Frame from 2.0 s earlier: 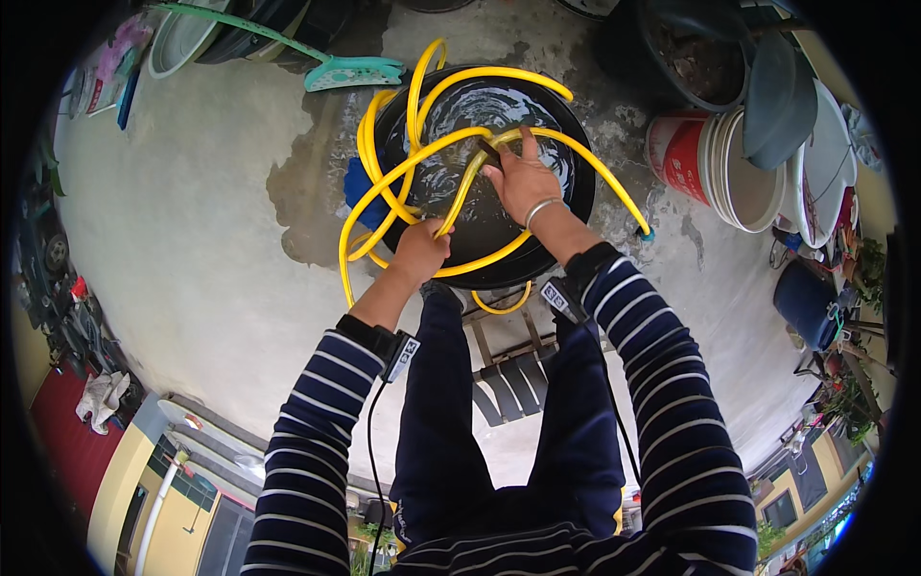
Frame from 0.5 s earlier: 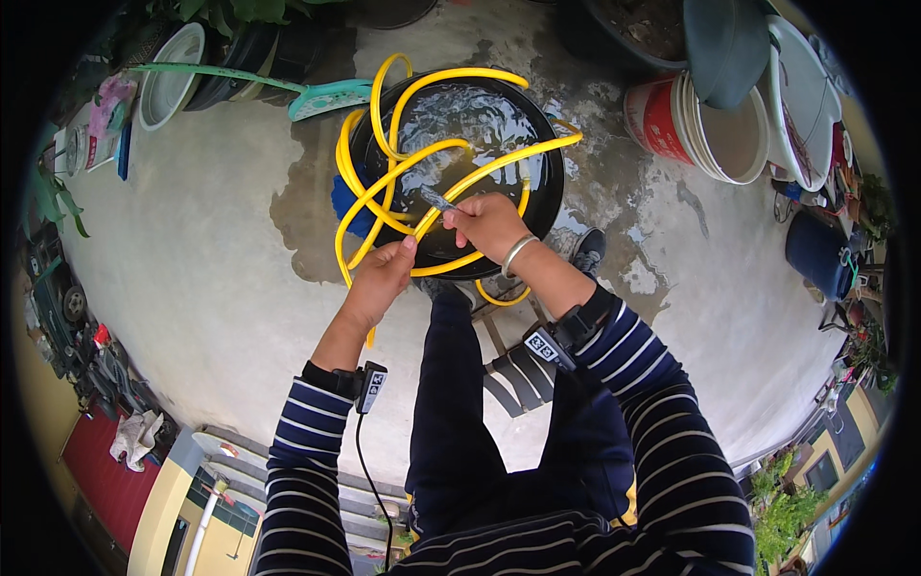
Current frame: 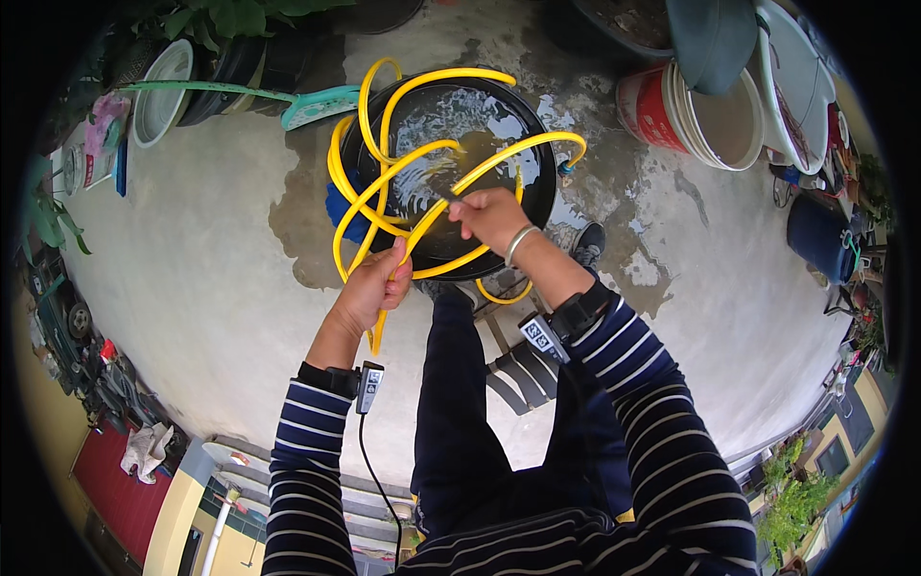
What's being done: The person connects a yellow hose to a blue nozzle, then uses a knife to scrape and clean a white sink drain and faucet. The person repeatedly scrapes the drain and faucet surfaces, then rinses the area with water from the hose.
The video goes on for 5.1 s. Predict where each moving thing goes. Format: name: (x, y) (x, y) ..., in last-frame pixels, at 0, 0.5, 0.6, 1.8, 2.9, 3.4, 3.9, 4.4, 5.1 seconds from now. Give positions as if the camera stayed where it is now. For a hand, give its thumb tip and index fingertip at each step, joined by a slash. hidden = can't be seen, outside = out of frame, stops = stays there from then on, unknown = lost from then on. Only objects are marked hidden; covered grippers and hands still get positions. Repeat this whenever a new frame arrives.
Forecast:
yellow hose with blue connector: (423, 225) (440, 223) (450, 222) (440, 205) (419, 226) (411, 231) (452, 172) (469, 142) (514, 205)
knife with blue handle: (458, 203) (513, 158) (524, 180) (441, 227) (448, 221) (440, 216) (592, 215) (606, 170) (606, 188)
left hand: (398, 239)/(394, 277) (395, 253)/(389, 292) (404, 264)/(397, 301) (408, 215)/(414, 252) (376, 198)/(431, 251) (342, 189)/(438, 231) (436, 184)/(437, 174) (462, 187)/(441, 179) (519, 215)/(495, 190)
right hand: (454, 208)/(456, 220) (508, 160)/(505, 171) (520, 150)/(512, 156) (453, 209)/(451, 219) (444, 224)/(453, 232) (452, 221)/(459, 218) (595, 162)/(586, 177) (603, 138)/(591, 129) (599, 161)/(588, 149)

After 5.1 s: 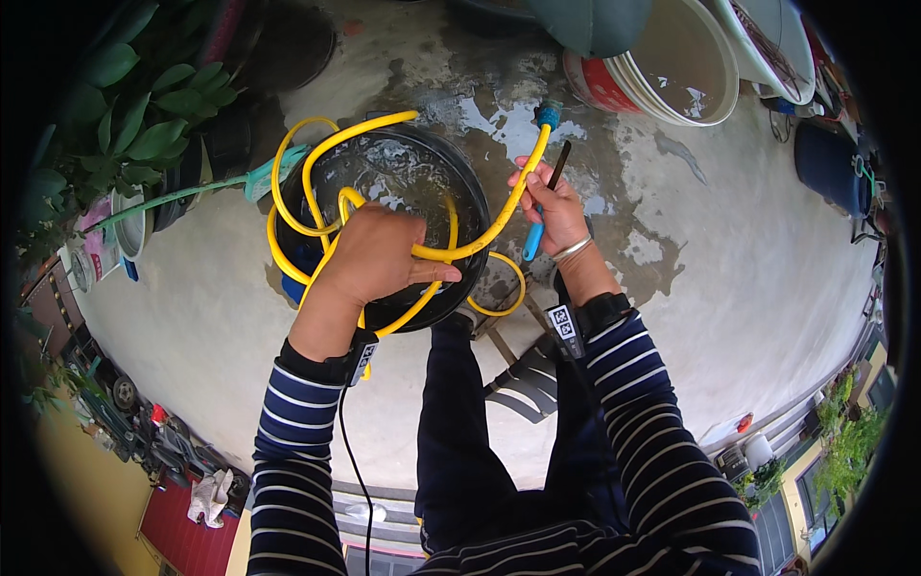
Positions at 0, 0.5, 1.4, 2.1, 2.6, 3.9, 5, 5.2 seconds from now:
yellow hose with blue connector: (437, 253) (439, 247) (438, 252) (426, 267) (437, 247) (460, 239) (450, 243) (410, 258)
knife with blue handle: (545, 199) (520, 171) (474, 212) (445, 250) (435, 264) (497, 185) (489, 215) (497, 222)
left hand: (441, 266)/(412, 246) (431, 263)/(430, 257) (436, 265)/(439, 264) (431, 277)/(431, 269) (424, 270)/(434, 273) (451, 258)/(456, 242) (434, 258)/(440, 252) (396, 267)/(391, 285)
right hand: (528, 171)/(515, 160) (503, 171)/(516, 186) (476, 221)/(483, 218) (445, 251)/(457, 250) (448, 246)/(457, 243) (498, 193)/(506, 198) (489, 230)/(501, 229) (500, 231)/(512, 230)

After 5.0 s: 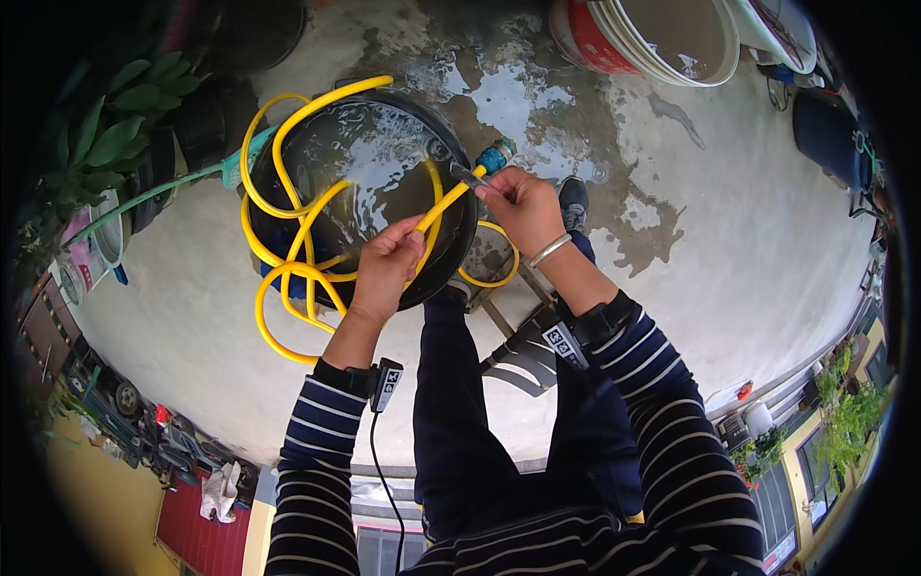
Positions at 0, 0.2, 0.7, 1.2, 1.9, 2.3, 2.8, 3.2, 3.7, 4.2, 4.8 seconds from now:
yellow hose with blue connector: (435, 215) (393, 233) (316, 222) (387, 198) (404, 290) (360, 369) (275, 557) outside outside outside outside
knife with blue handle: (476, 181) (486, 188) (467, 228) (461, 214) (413, 242) (372, 319) outside hidden hidden hidden hidden
left hand: (418, 231)/(425, 224) (379, 244)/(374, 264) (381, 237)/(378, 215) (396, 212)/(396, 252) (380, 264)/(382, 230) (347, 324)/(363, 345) (285, 561)/(310, 563) outside outside outside outside
right hand: (477, 197)/(490, 196) (488, 198)/(503, 196) (470, 235)/(480, 239) (464, 225)/(472, 227) (408, 233)/(404, 199) (371, 327)/(385, 314) outside unknown

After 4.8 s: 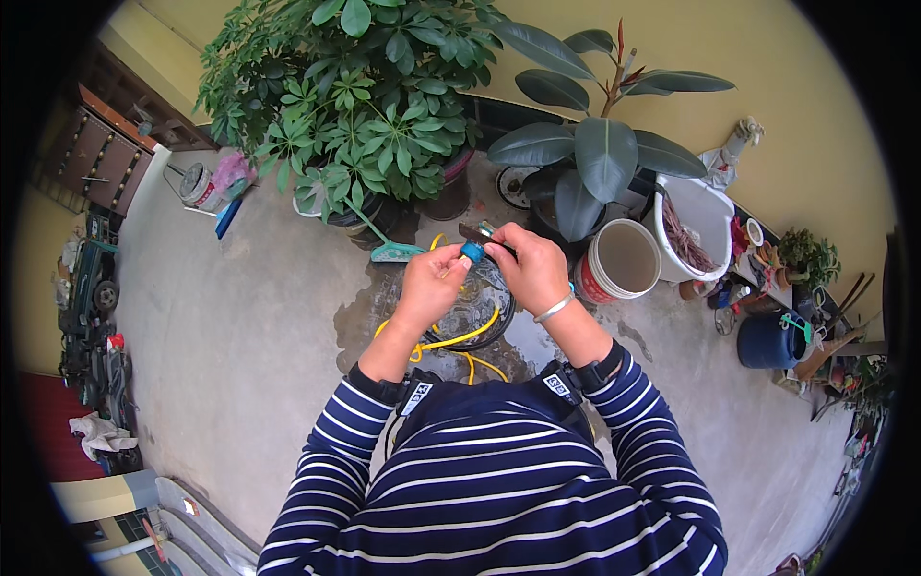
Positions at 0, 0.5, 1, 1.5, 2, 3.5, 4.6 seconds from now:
yellow hose with blue connector: (463, 265) (466, 260) (465, 264) (466, 265) (442, 281) (435, 287) (440, 302)
knife with blue handle: (492, 242) (493, 239) (497, 243) (501, 240) (501, 242) (506, 238) (514, 213)
left hand: (468, 262)/(472, 251) (470, 260)/(476, 254) (469, 264)/(476, 262) (469, 260)/(472, 269) (461, 252)/(465, 262) (450, 246)/(472, 250) (462, 236)/(463, 252)
right hand: (491, 248)/(501, 244) (493, 243)/(501, 238) (495, 245)/(502, 237) (498, 246)/(508, 242) (497, 244)/(504, 237) (498, 247)/(507, 240) (511, 221)/(520, 212)

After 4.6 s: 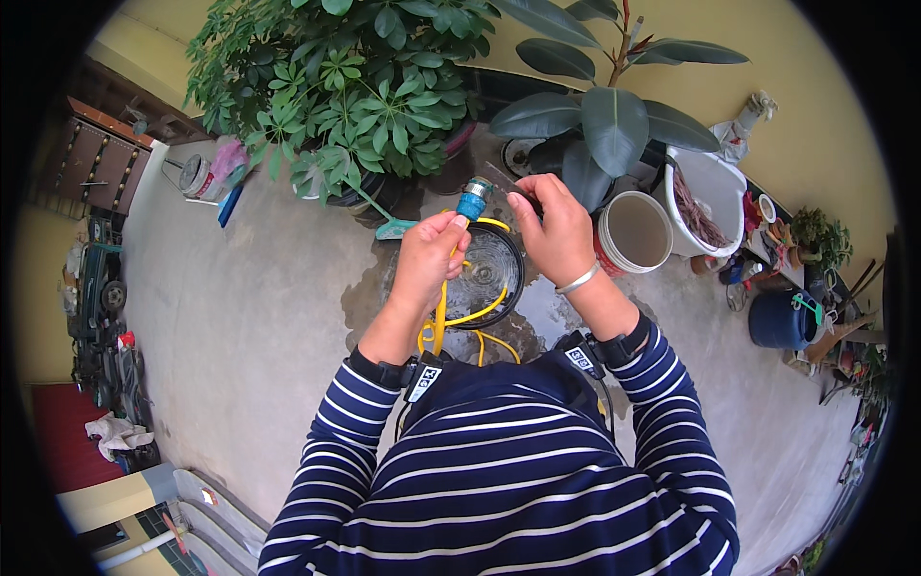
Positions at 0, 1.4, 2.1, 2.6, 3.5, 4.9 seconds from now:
yellow hose with blue connector: (442, 288) (443, 286) (433, 284) (425, 290) (427, 300) (435, 290)
knife with blue handle: (518, 192) (498, 220) (505, 208) (576, 199) (585, 207) (524, 237)
left hand: (463, 217)/(464, 234) (463, 223)/(470, 227) (456, 227)/(478, 231) (463, 236)/(479, 250) (466, 246)/(477, 261) (441, 211)/(461, 217)
right hand: (515, 200)/(525, 191) (496, 222)/(513, 227) (509, 219)/(513, 209) (518, 230)/(517, 226) (512, 231)/(518, 227) (493, 227)/(493, 223)

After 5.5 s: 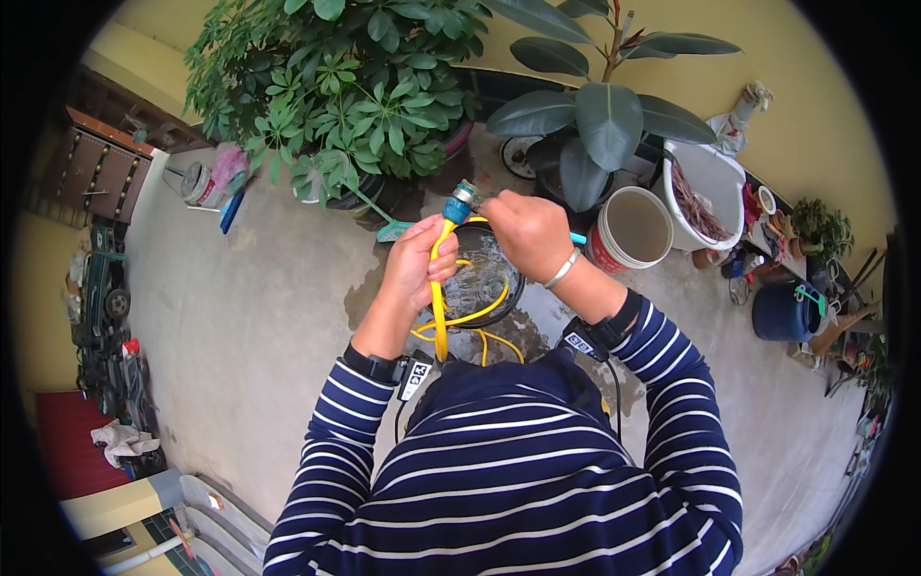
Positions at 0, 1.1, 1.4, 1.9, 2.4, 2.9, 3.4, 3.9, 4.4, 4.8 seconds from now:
yellow hose with blue connector: (436, 285) (431, 293) (430, 294) (430, 305) (432, 312) (446, 260) (432, 280) (450, 292) (460, 314) (462, 282)
knife with blue handle: (527, 222) (496, 208) (500, 205) (537, 232) (540, 244) (556, 255) (521, 241) (509, 311) (505, 311) (509, 284)
left hand: (439, 219)/(456, 220) (432, 226)/(461, 230) (433, 227)/(455, 225) (454, 240)/(458, 217) (469, 249)/(470, 227) (469, 248)/(466, 231) (437, 230)/(439, 252) (457, 272)/(457, 273) (470, 289)/(468, 284) (472, 257)/(476, 252)
right hand: (491, 215)/(494, 215) (507, 201)/(512, 200) (504, 214)/(508, 211) (503, 232)/(510, 231) (498, 241)/(505, 242) (495, 256)/(490, 249) (518, 243)/(530, 253) (502, 294)/(502, 285) (497, 290)/(506, 281) (501, 272)/(501, 273)

